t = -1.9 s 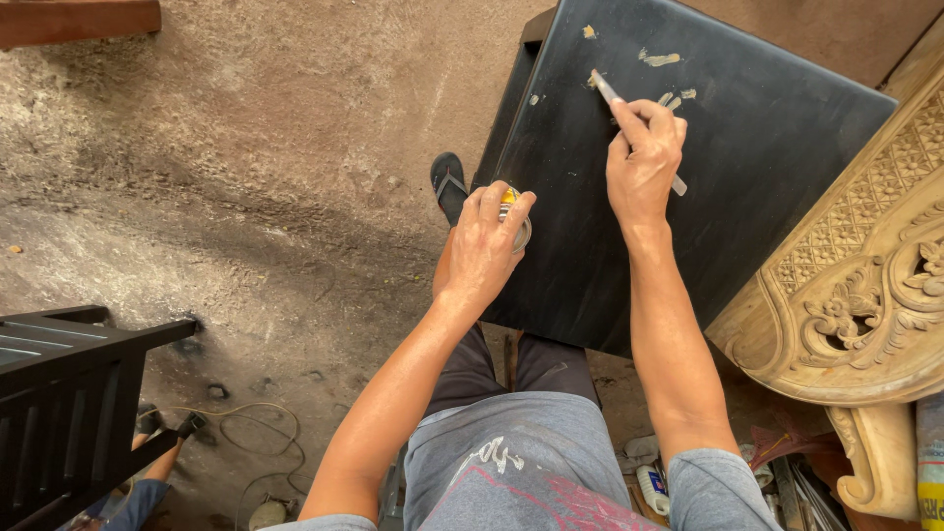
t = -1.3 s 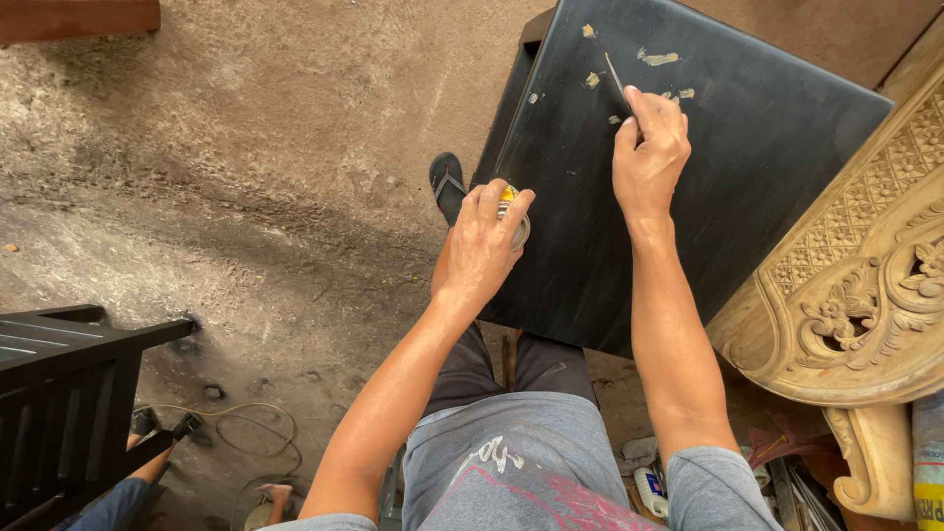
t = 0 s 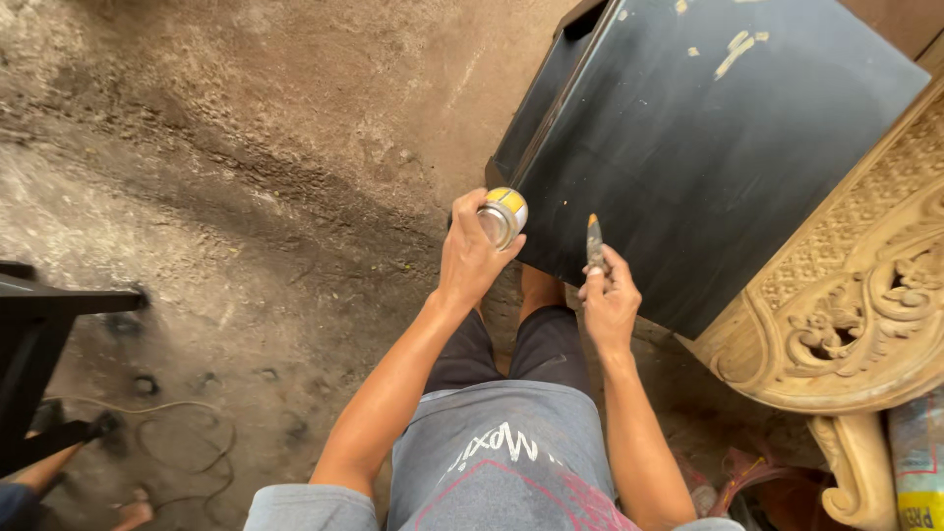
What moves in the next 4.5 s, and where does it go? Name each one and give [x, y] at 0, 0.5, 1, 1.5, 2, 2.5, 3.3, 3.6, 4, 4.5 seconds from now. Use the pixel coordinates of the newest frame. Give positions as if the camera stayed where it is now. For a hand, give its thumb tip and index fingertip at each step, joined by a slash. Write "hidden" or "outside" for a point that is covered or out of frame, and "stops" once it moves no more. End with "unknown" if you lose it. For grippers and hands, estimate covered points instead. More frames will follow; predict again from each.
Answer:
small yellow-labelled can of wood filler: [503, 214] [454, 264] [638, 271] [718, 279] [707, 273] [664, 245] [640, 212] [648, 186] stops
round metal can lid: [494, 226] [444, 274] [625, 283] [708, 289] [697, 282] [661, 254] [639, 226] [650, 199] stops
metal putty knife: [594, 254] [560, 281] [696, 324] [764, 322] [769, 319] [719, 297] [750, 188] [741, 120] [721, 103] [740, 108]
left hand: [521, 239]/[481, 195] [477, 283]/[432, 247] [638, 297]/[627, 259] [715, 307]/[713, 263] [708, 298]/[704, 253] [673, 263]/[666, 226] [654, 232]/[634, 201] [662, 205]/[643, 171] stops
right hand: [597, 269]/[602, 246] [559, 298]/[564, 275] [690, 338]/[697, 323] [759, 338]/[763, 324] [760, 335]/[768, 320] [718, 309]/[724, 292] [758, 200]/[759, 175] [750, 138]/[749, 112] [728, 120]/[724, 96] [732, 125]/[726, 95]

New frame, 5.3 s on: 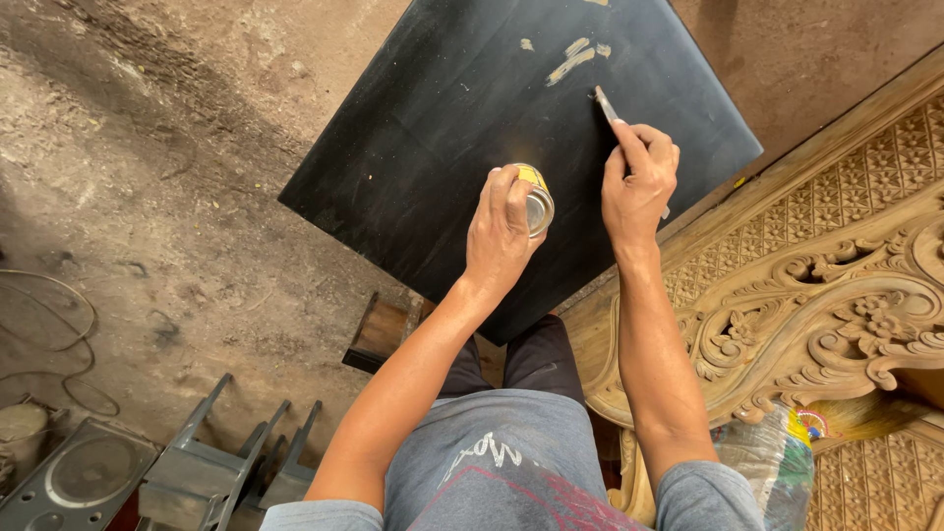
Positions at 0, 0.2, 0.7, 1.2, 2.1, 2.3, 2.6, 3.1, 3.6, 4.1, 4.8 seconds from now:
small yellow-labelled can of wood filler: [529, 198] [528, 198] [530, 198] [542, 204] [516, 195] [508, 187] [505, 190] [495, 193] [494, 200] [461, 198] [497, 205]
round metal can lid: [533, 212] [530, 211] [509, 233] [521, 242] [479, 233] [468, 227] [468, 231] [467, 237] [471, 234] [475, 240] [530, 238]
metal putty knife: [619, 128] [612, 148] [595, 241] [571, 252] [587, 274] [605, 275] [529, 238] [503, 222] [615, 258] [684, 266] [681, 273]
left hand: [544, 219]/[528, 186] [550, 225]/[524, 185] [548, 243]/[507, 200] [552, 237]/[527, 199] [518, 241]/[481, 192] [499, 229]/[465, 179] [495, 231]/[470, 182] [490, 224]/[469, 184] [503, 230]/[474, 182] [503, 239]/[491, 192] [539, 256]/[550, 200]
right hand: [618, 149]/[614, 124] [618, 170]/[618, 145] [599, 257]/[604, 234] [587, 278]/[584, 252] [603, 290]/[599, 268] [608, 290]/[617, 264] [547, 256]/[548, 230] [517, 238]/[514, 216] [611, 279]/[626, 256] [678, 281]/[694, 258] [678, 284]/[690, 263]

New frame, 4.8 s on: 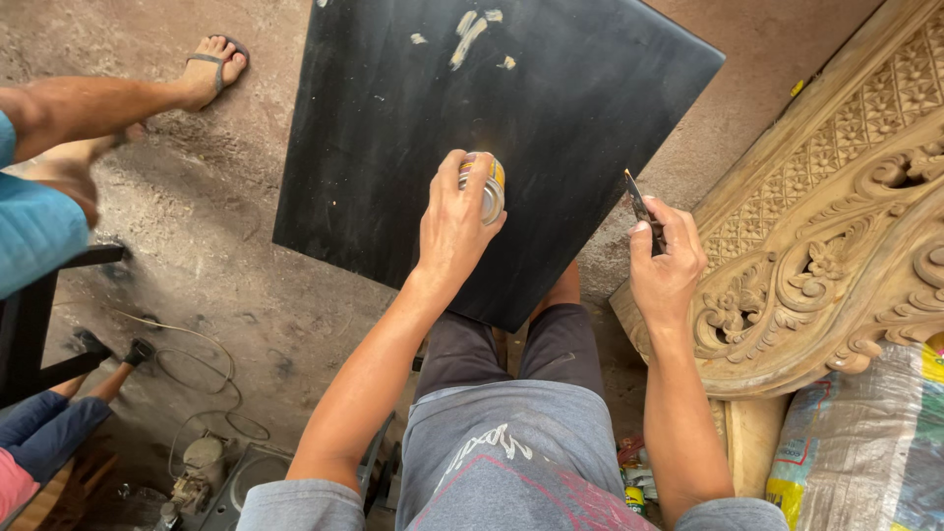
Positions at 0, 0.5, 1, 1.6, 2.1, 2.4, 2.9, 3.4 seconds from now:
small yellow-labelled can of wood filler: [484, 184] [383, 157] [197, 131] stops
round metal can lid: [481, 199] [363, 177] [282, 289] [134, 240] [205, 182] [239, 193] [484, 30] [476, 47]
metal putty knife: [642, 211] [588, 246] [467, 246] [168, 210] [154, 152] stops
left hand: [499, 218]/[487, 157] [404, 195]/[352, 134] [408, 300]/[423, 313] [250, 263]/[228, 244] [244, 160]/[170, 150] [274, 160]/[226, 158] [497, 63]/outside [483, 86]/[475, 18]
right hand: [644, 224]/[650, 199] [592, 258]/[597, 235] [467, 264]/[476, 236] [216, 244]/[194, 212] [500, 249]/[503, 225] [593, 199]/[597, 184] [528, 90]/[537, 43] [527, 92]/[538, 38]

